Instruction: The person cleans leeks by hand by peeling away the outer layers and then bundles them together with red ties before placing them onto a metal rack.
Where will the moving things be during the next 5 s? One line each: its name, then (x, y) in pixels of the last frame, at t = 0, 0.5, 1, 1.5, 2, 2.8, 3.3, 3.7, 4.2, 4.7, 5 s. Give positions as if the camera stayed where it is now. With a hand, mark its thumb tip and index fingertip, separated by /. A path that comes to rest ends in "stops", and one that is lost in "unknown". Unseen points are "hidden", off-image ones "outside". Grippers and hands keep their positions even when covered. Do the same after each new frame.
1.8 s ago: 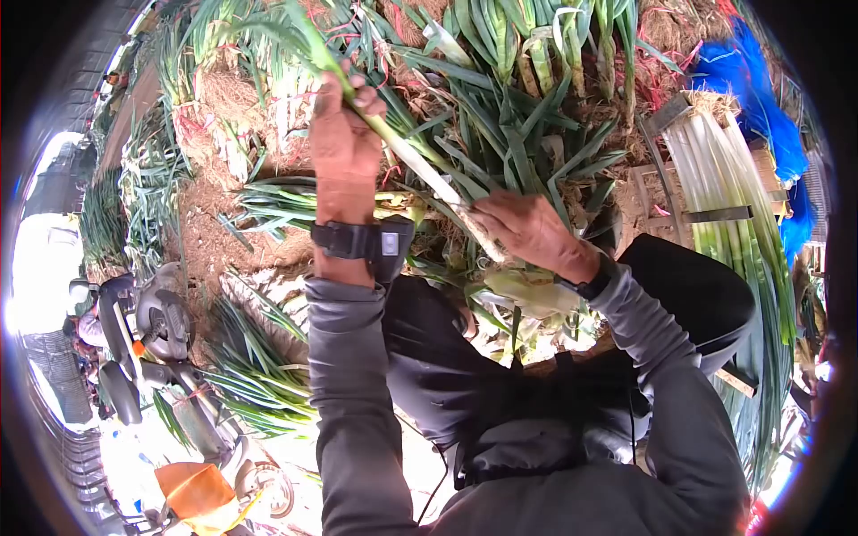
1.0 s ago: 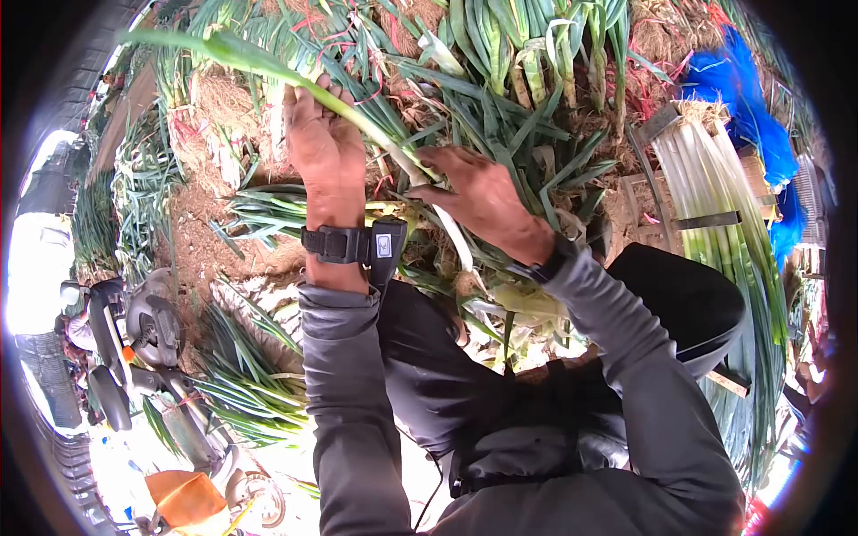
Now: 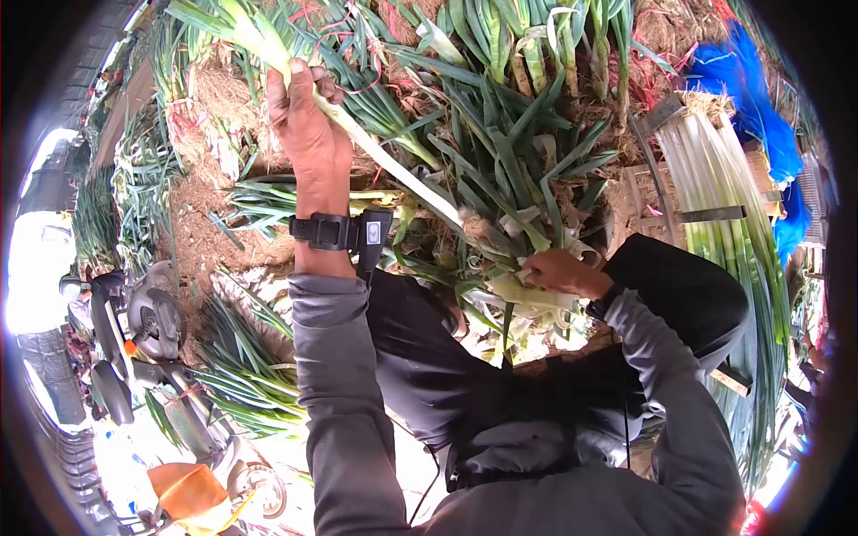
slender leek: (355, 131) (322, 164) (342, 113) (404, 99) (386, 115) (415, 114) (384, 119) (397, 108) (401, 113) (374, 120) (335, 134)
left hand: (299, 64)/(299, 64) (250, 126)/(259, 128) (285, 73)/(286, 71) (374, 59)/(383, 41) (337, 62)/(347, 49) (383, 59)/(388, 41) (325, 65)/(323, 60) (331, 66)/(356, 52) (362, 58)/(354, 54) (323, 54)/(312, 56) (258, 84)/(255, 87)
right hand: (525, 272)/(522, 259) (477, 279)/(476, 278) (529, 219)/(530, 200) (422, 124)/(428, 110) (562, 82)/(557, 83) (431, 138)/(435, 130) (545, 105)/(543, 91) (434, 158)/(441, 144) (443, 181)/(452, 171) (505, 208)/(512, 207) (512, 246)/(501, 216)

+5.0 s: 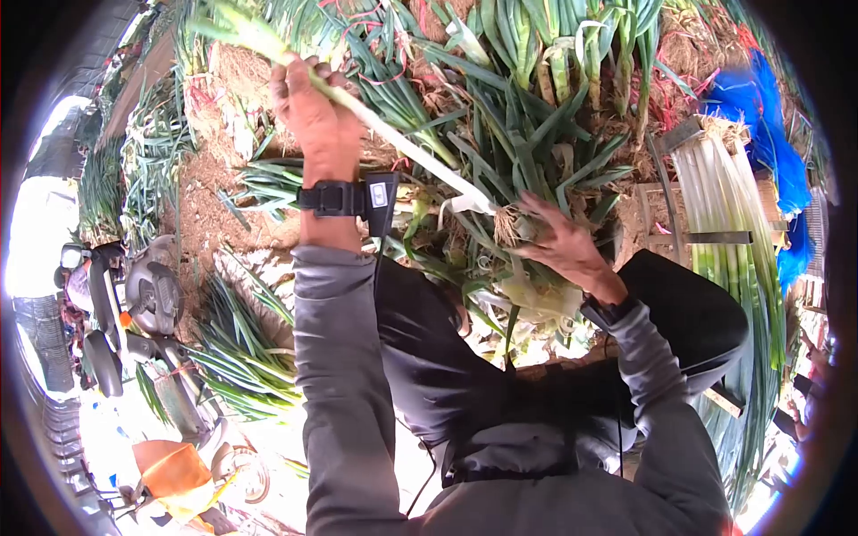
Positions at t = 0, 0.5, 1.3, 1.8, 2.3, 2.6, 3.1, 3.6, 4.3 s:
slender leek: (369, 118) (247, 202) (280, 383) (280, 383) hidden hidden hidden hidden hidden
thick leafy leek: hidden (360, 197) (360, 197) (341, 191) (379, 165) (384, 169) (431, 136) (387, 108) (394, 107)
left hand: (295, 59)/(291, 62) (181, 190)/(185, 190) (220, 387)/(222, 386) (231, 326)/(235, 323) (263, 149)/(274, 122) (264, 93)/(285, 72) (338, 55)/(351, 40) (315, 53)/(331, 50) (336, 56)/(348, 53)
right hand: (530, 248)/(521, 217) (537, 182)/(524, 172) (433, 217)/(433, 206) (425, 193)/(401, 176) (499, 215)/(484, 203) (580, 266)/(523, 205) (470, 144)/(467, 121) (456, 121)/(445, 114) (456, 118)/(457, 96)

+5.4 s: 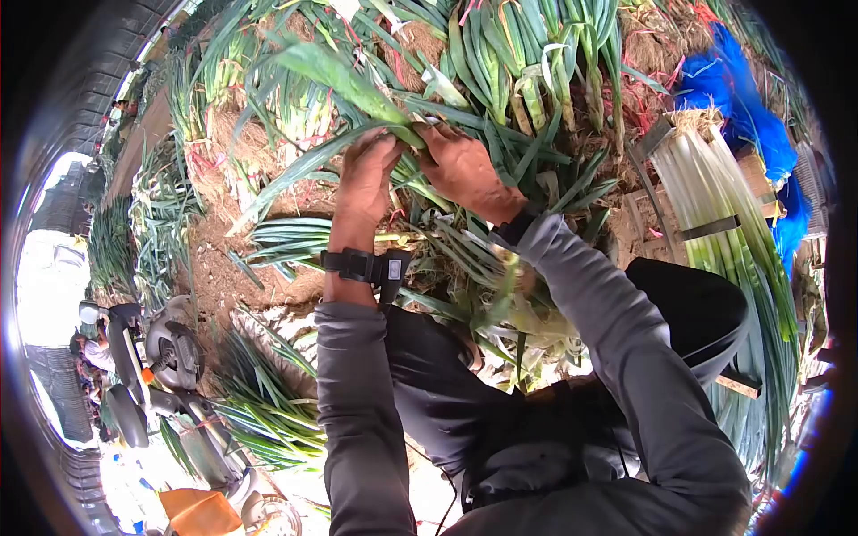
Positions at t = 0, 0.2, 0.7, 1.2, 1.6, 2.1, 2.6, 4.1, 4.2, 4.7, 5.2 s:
thick leafy leek: (413, 138) (415, 153) (418, 187) (349, 186) (349, 186) (355, 207) (344, 192) (368, 187) (364, 189) (350, 179) (330, 211)
left hand: (390, 135)/(394, 125) (393, 136)/(390, 128) (388, 133)/(401, 128) (295, 149)/(304, 148) (287, 145)/(289, 141) (286, 166)/(296, 167) (260, 172)/(257, 174) (280, 143)/(293, 144) (276, 149)/(289, 151) (261, 159)/(277, 151) (267, 179)/(275, 181)
right hand: (425, 154)/(418, 126) (420, 163)/(417, 143) (408, 163)/(410, 155) (498, 259)/(499, 258) (491, 258)/(501, 243) (470, 272)/(483, 264) (641, 203)/(624, 205) (558, 257)/(564, 259) (586, 265)/(591, 269) (487, 256)/(493, 198) (504, 309)/(513, 318)

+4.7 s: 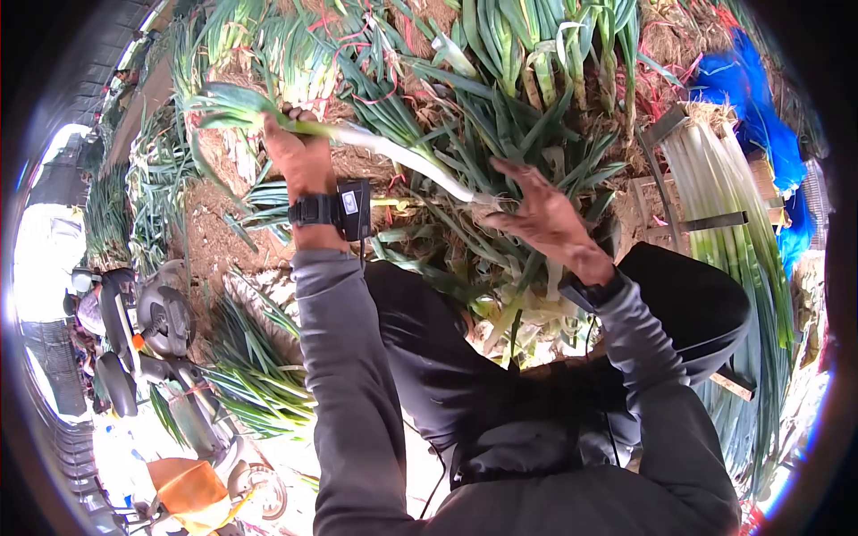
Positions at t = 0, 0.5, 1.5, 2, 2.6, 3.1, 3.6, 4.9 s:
thick leafy leek: (351, 135) (329, 166) (377, 111) (427, 123) (369, 101) (417, 84) (454, 57) hidden
left hand: (260, 113)/(277, 105) (265, 134)/(273, 136) (350, 72)/(353, 66) (411, 78)/(403, 70) (354, 90)/(344, 84) (349, 88)/(362, 85) (347, 84)/(361, 71) (549, 195)/(534, 175)
right hand: (491, 220)/(500, 160) (506, 277)/(514, 287) (406, 80)/(424, 50) (434, 43)/(439, 53) (532, 125)/(534, 119) (540, 75)/(514, 70) (560, 54)/(547, 61) unknown

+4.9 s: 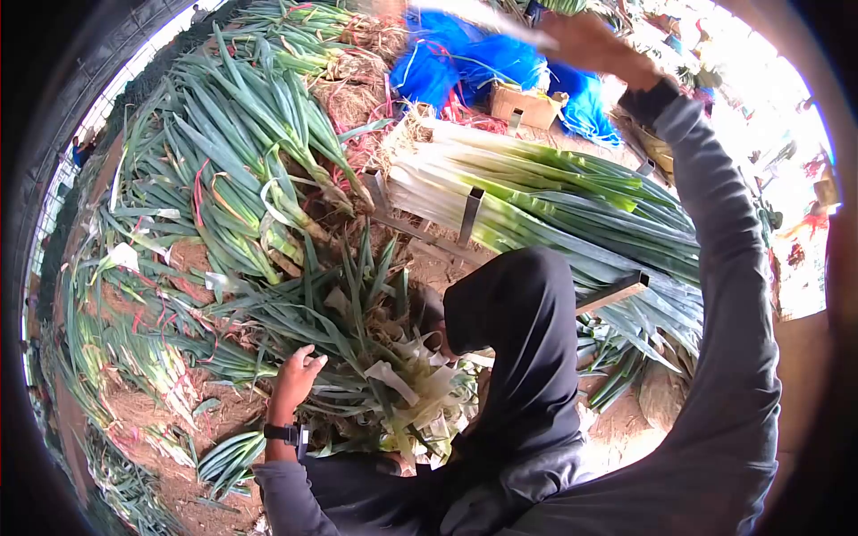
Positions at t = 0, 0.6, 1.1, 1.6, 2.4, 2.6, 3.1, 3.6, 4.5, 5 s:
thick leafy leek: (516, 29) (508, 154) hidden hidden hidden hidden hidden hidden hidden hidden
leek with long dark leaves: (248, 445) (248, 445) (248, 445) (248, 445) (219, 435) (254, 416) (200, 384) (192, 381) (192, 401) (170, 415)
left hand: (325, 361)/(311, 350) (354, 380)/(343, 356) (333, 396)/(325, 369) (165, 472)/(168, 461) (185, 475)/(186, 463) (183, 460)/(187, 451) (212, 430)/(195, 423) (172, 415)/(167, 399) (166, 413)/(165, 389) (156, 418)/(153, 410)
right hand: (535, 45)/(539, 31) (476, 163)/(490, 157) (525, 162)/(524, 151) (255, 387)/(261, 382) (248, 389)/(240, 391) (306, 374)/(301, 368) (275, 368)/(259, 353) (287, 381)/(272, 365) (198, 401)/(194, 395) (185, 425)/(186, 421)

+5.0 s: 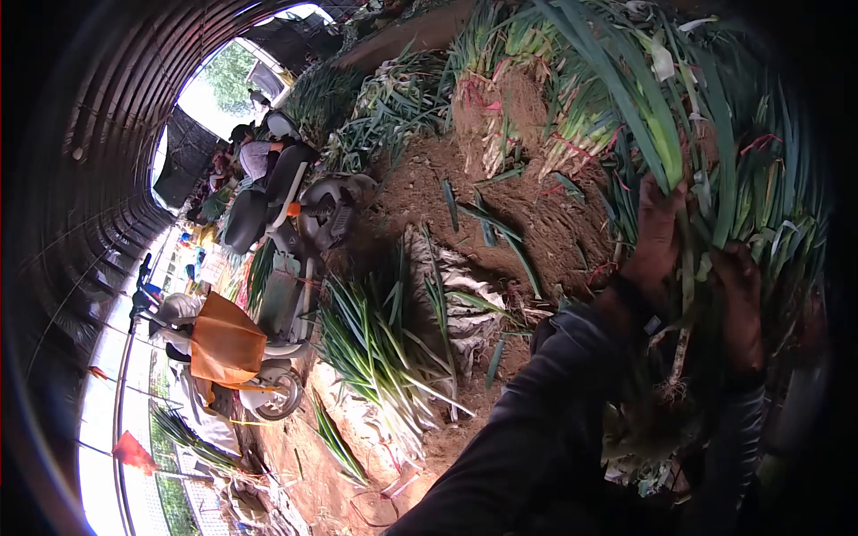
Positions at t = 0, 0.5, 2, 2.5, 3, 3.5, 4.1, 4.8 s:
leek with long dark leaves: (680, 201) (681, 215) (705, 232) (672, 208) (698, 202) (685, 224) (632, 218) (608, 216)
left hand: (683, 187)/(671, 173) (677, 191)/(664, 173) (700, 198)/(693, 173) (663, 171)/(650, 147) (675, 173)/(664, 152) (654, 169)/(641, 146) (601, 152)/(609, 154) (583, 150)/(582, 150)
right hand: (722, 252)/(718, 249) (698, 370)/(706, 354) (716, 239)/(721, 235) (718, 355)/(718, 339) (695, 275)/(699, 259) (716, 297)/(708, 299) (677, 381)/(686, 356) (643, 432)/(647, 418)

